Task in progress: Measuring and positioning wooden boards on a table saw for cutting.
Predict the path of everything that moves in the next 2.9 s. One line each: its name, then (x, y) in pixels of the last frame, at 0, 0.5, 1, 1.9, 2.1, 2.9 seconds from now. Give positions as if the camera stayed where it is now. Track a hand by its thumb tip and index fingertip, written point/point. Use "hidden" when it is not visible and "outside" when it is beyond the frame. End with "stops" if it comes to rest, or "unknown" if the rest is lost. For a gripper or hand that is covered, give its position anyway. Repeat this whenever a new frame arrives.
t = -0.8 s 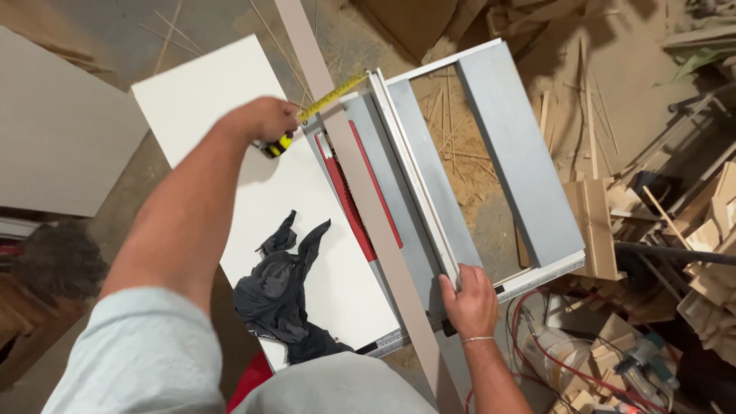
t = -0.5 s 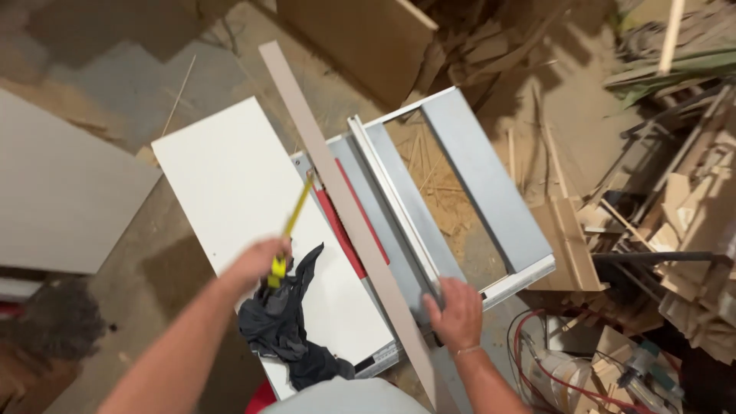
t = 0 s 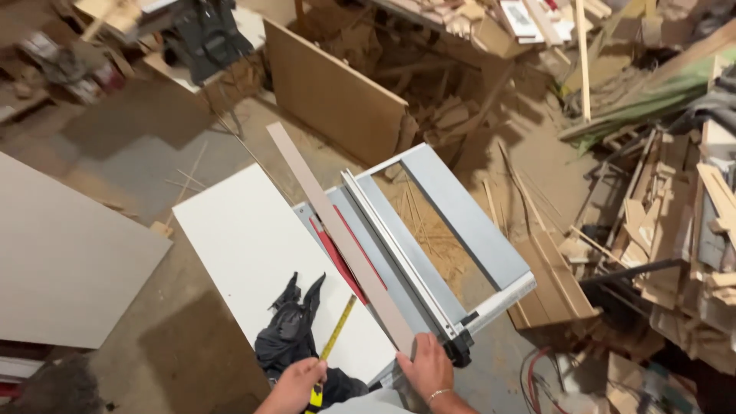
long narrow wooden strip: (342, 236) (347, 237) (346, 201) (107, 352) (61, 369) outside
yellow and black tape measure: (314, 396) (316, 386) (309, 385) (295, 382) (295, 382) hidden
left hand: (324, 359)/(321, 378) (321, 358)/(313, 365) (352, 338)/(343, 326) outside outside outside
right hand: (399, 355)/(417, 346) (409, 351)/(426, 333) (427, 377)/(443, 349) outside outside (158, 387)/(174, 367)

